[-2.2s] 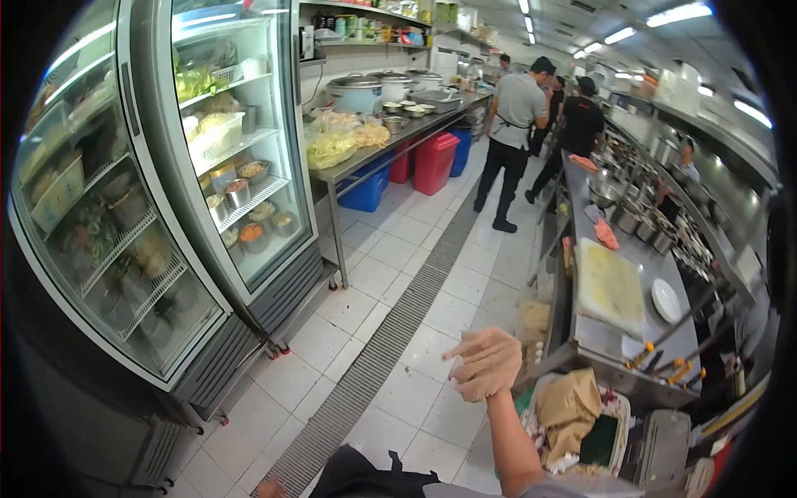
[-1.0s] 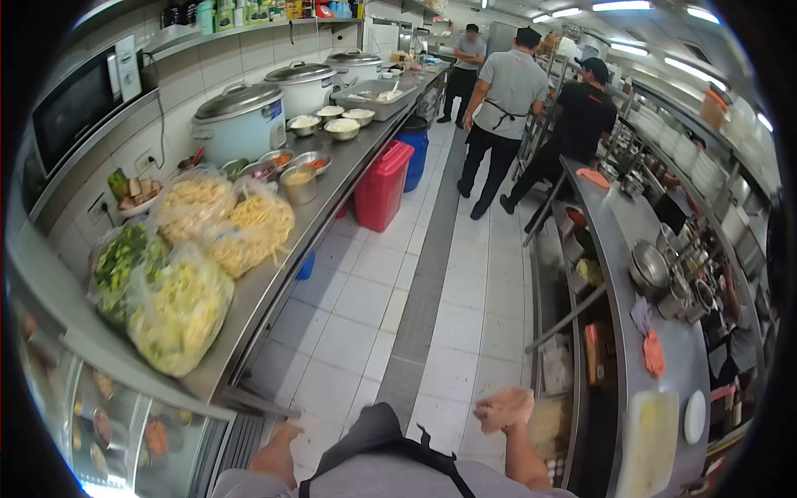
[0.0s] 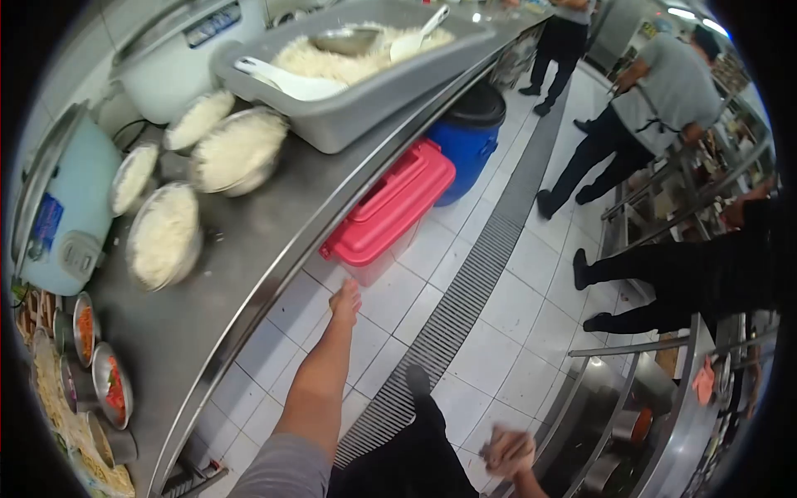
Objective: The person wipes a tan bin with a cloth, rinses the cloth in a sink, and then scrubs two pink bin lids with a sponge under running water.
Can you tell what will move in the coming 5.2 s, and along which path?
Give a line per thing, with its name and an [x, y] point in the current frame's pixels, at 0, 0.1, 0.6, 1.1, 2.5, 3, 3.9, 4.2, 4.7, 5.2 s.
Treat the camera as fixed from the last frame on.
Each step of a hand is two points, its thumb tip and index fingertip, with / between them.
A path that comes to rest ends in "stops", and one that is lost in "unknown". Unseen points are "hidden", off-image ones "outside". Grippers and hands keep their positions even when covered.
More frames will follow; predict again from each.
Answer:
peach cloth: [508, 451] [522, 398] [534, 324] [340, 480] hidden hidden hidden hidden hidden hidden
pink bin with lid: [389, 209] [386, 208] [373, 272] [327, 457] hidden hidden hidden hidden hidden hidden
left hand: [347, 278]/[353, 281] [342, 254]/[354, 256] [310, 344]/[320, 336] outside unknown
right hand: [520, 438]/[496, 436] [538, 394]/[513, 387] [540, 300]/[522, 309] [308, 476]/[313, 461] unknown

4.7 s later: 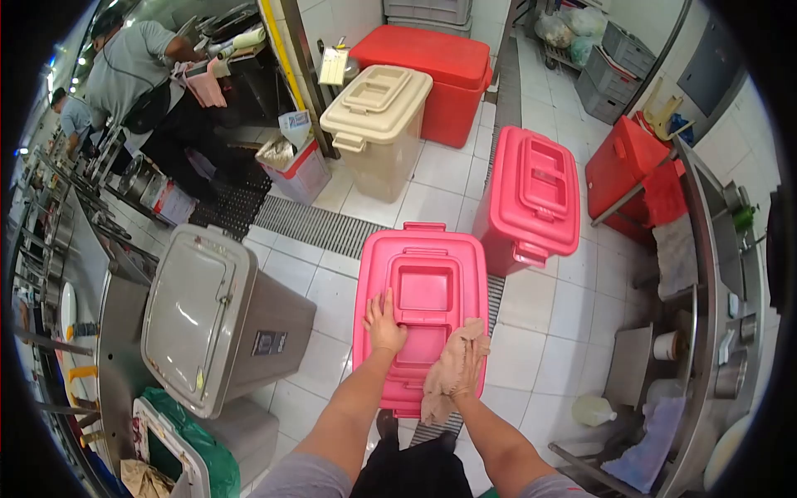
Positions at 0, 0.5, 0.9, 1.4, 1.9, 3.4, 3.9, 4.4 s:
peach cloth: [453, 371] [442, 270] [224, 478] hidden hidden hidden hidden hidden
pink bin with lid: [422, 314] [405, 239] stops
left hand: [402, 326]/[388, 289] [329, 436]/[310, 429] outside outside outside unknown
right hand: [440, 366]/[467, 340] [447, 277]/[446, 269] [222, 473]/[206, 454] unknown

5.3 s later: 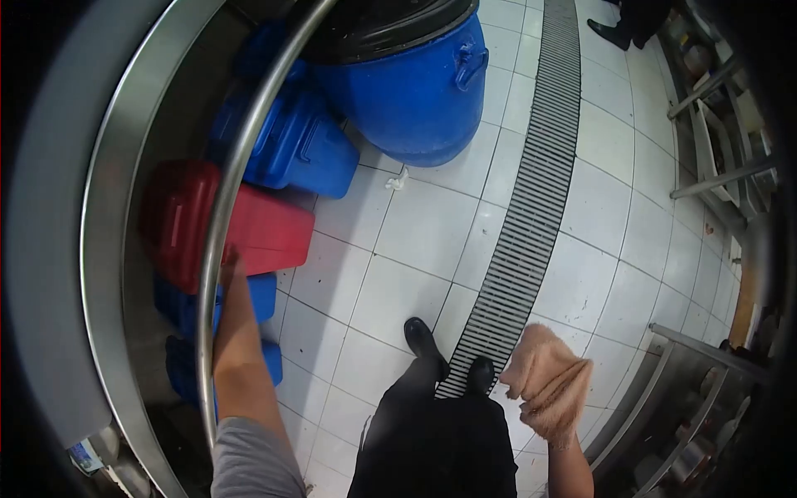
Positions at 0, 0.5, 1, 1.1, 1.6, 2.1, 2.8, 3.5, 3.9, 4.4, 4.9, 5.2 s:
peach cloth: [548, 380] [553, 350] [442, 327] [496, 287] [433, 484] outside outside outside outside outside outside outside
pink bin: [261, 232] [291, 270] [395, 391] [430, 389] [422, 486] outside outside outside outside outside outside outside
pink bin lid: [184, 224] [220, 291] [343, 433] [394, 426] outside outside outside outside outside outside outside outside
left hand: [210, 263]/[220, 246] [222, 352]/[233, 321] outside/[374, 476] outside/[380, 490] outside outside outside outside outside outside outside outside
right hand: [533, 393]/[550, 367] [537, 354]/[530, 333] [377, 363]/[369, 340] [460, 291]/[447, 278] [381, 497]/[388, 486] outside outside outside outside outside outside outside

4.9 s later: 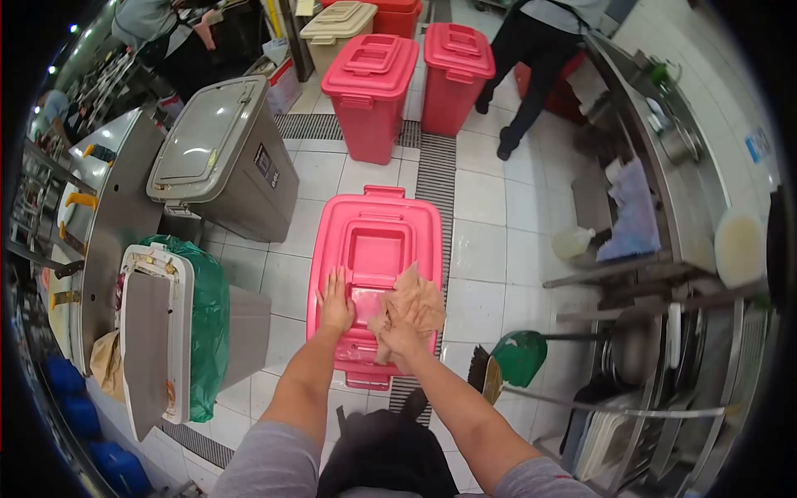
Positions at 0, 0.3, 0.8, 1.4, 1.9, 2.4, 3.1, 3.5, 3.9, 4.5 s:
peach cloth: [408, 311] [406, 261] [449, 118] [449, 129] [583, 178] [662, 132] stops
pink bin: [376, 293] [381, 221] [619, 36] stops
pink bin lid: [376, 284] [380, 212] [372, 148] [373, 136] [403, 25] outside [631, 28] [634, 69] [630, 75] [650, 94]
left hand: [347, 300]/[340, 268] [351, 221]/[347, 191] [354, 254]/[363, 265] [373, 159]/[366, 166] outside outside [630, 3]/[632, 4] [633, 46]/[638, 50] [637, 55]/[641, 60] [673, 89]/[670, 89]
right hand: [377, 329]/[387, 300] [385, 257]/[393, 239] [438, 105]/[434, 98] [447, 121]/[447, 115] [597, 124]/[592, 138] [677, 107]/[677, 106] [668, 65]/[670, 68] [663, 77]/[666, 78] [657, 82]/[658, 84] [653, 98]/[661, 108]

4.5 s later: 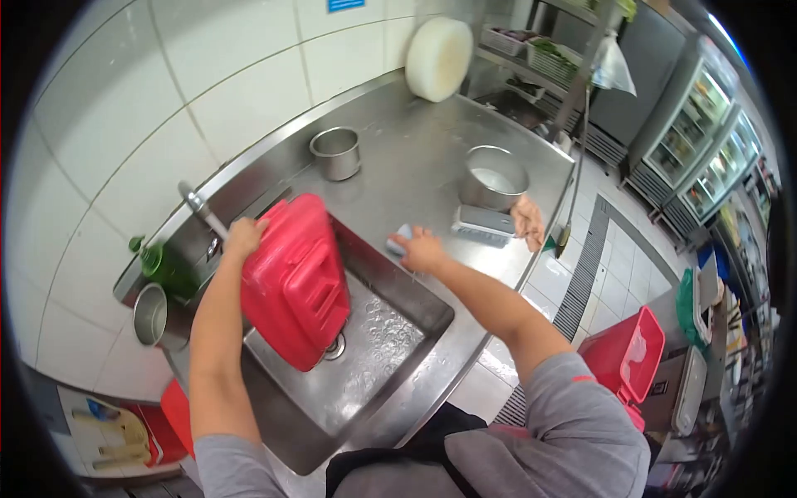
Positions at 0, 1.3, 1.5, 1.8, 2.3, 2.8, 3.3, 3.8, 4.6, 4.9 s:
pink bin lid: [295, 280] [293, 283] [293, 277] [299, 280] [292, 304] [293, 320] [308, 351] [316, 354] [309, 334] [275, 295]
blue sponge: [400, 240] [417, 216] [380, 227] [249, 269] [242, 293] [245, 323] [248, 297] [316, 272] [260, 240] [217, 232]
left hand: [268, 221]/[255, 231] [238, 255]/[241, 265] [241, 243]/[243, 255] [237, 257]/[247, 268] [220, 302]/[238, 313] [222, 329]/[242, 338] [233, 346]/[253, 347] [248, 359]/[258, 376] [283, 328]/[288, 341] [201, 249]/[220, 256]
right hand: [405, 261]/[401, 237] [414, 197]/[416, 182] [378, 224]/[385, 213] [254, 290]/[249, 259] [245, 300]/[235, 289] [256, 342]/[244, 328] [251, 313]/[243, 296] [315, 280]/[316, 268] [258, 252]/[263, 243] [224, 252]/[218, 235]

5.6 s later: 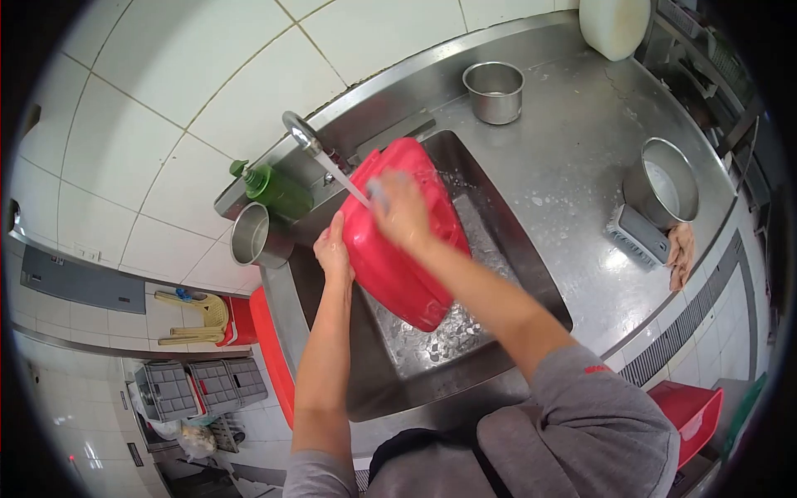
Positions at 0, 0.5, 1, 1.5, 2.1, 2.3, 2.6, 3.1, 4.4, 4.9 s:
pink bin lid: [403, 234] [405, 268] [400, 278] [406, 291] [406, 298] [401, 293] [398, 291] [402, 269] [418, 306] [429, 312]
blue sponge: [377, 194] [372, 258] [380, 276] [408, 238] [411, 294] [447, 279] [446, 274] [377, 286] [415, 261] [477, 230]
left hand: [342, 213]/[349, 218] [329, 270]/[338, 272] [326, 294]/[338, 295] [328, 319]/[341, 317] [328, 328]/[340, 325] [324, 328]/[335, 323] [322, 322]/[333, 318] [339, 292]/[359, 297] [340, 299]/[349, 316] [361, 358]/[359, 366]
right hand: [377, 201]/[380, 183] [373, 269]/[367, 252] [380, 287]/[371, 271] [408, 240]/[413, 232] [410, 289]/[404, 280] [443, 289]/[440, 278] [452, 284]/[444, 276] [382, 299]/[387, 275] [412, 274]/[414, 259] [463, 215]/[461, 217]

